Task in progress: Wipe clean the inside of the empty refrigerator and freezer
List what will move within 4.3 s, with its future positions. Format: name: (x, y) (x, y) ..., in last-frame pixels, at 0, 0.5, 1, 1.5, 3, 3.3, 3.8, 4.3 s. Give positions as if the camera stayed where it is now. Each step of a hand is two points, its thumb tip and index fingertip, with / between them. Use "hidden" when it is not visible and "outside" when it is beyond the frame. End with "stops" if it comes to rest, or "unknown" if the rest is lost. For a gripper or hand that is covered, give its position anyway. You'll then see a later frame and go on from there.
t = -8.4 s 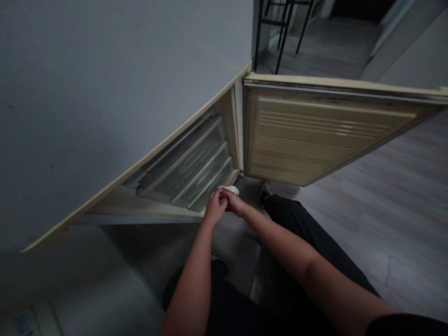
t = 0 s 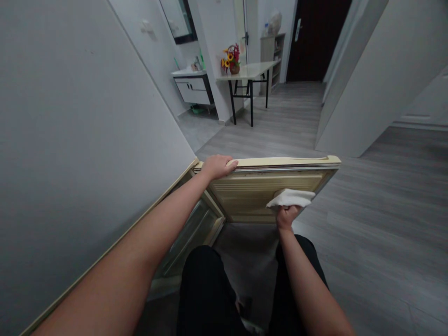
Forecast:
white cleaning cloth: (291, 198) (308, 177) (237, 185) (283, 177) (283, 186) (288, 186) (258, 187) (277, 183)
freezer door with cream lining: (265, 189) (263, 185) (257, 177) (261, 181) (265, 183) (262, 180) stops
left hand: (237, 162)/(230, 166) (238, 158)/(230, 163) (237, 153)/(229, 157) (238, 157)/(229, 162) stops
right hand: (280, 202)/(280, 205) (285, 175)/(312, 177) (226, 200)/(222, 196) (268, 179)/(286, 174) (269, 192)/(270, 190) (279, 189)/(281, 183) (251, 200)/(250, 191) (264, 192)/(269, 190)

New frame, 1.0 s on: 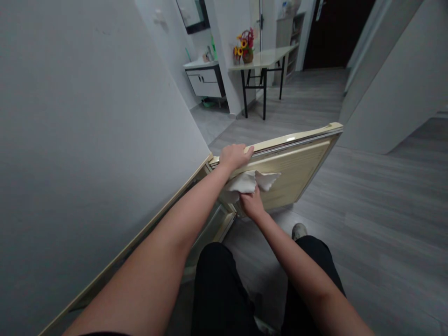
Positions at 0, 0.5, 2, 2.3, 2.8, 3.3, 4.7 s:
white cleaning cloth: (251, 182) (301, 175) (300, 184) (305, 184) (272, 184) (293, 181) (291, 186)
freezer door with cream lining: (273, 175) (277, 178) (282, 181) (279, 178) stops
right hand: (240, 196)/(235, 192) (284, 177)/(304, 171) (284, 190)/(285, 188) (295, 187)/(297, 181) (265, 197)/(264, 188) (279, 189)/(284, 188) (290, 183)/(291, 180)

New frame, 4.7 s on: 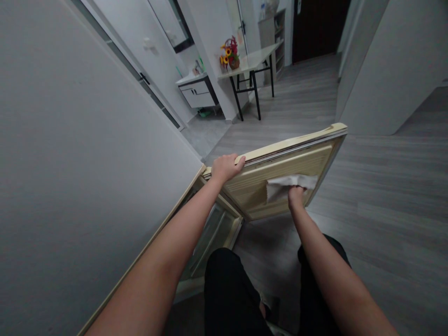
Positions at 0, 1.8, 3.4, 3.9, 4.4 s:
white cleaning cloth: (290, 184) (284, 192) (303, 180) (309, 176) (315, 171)
right hand: (289, 182)/(290, 178) (301, 187)/(289, 177) (311, 177)/(300, 168) unknown

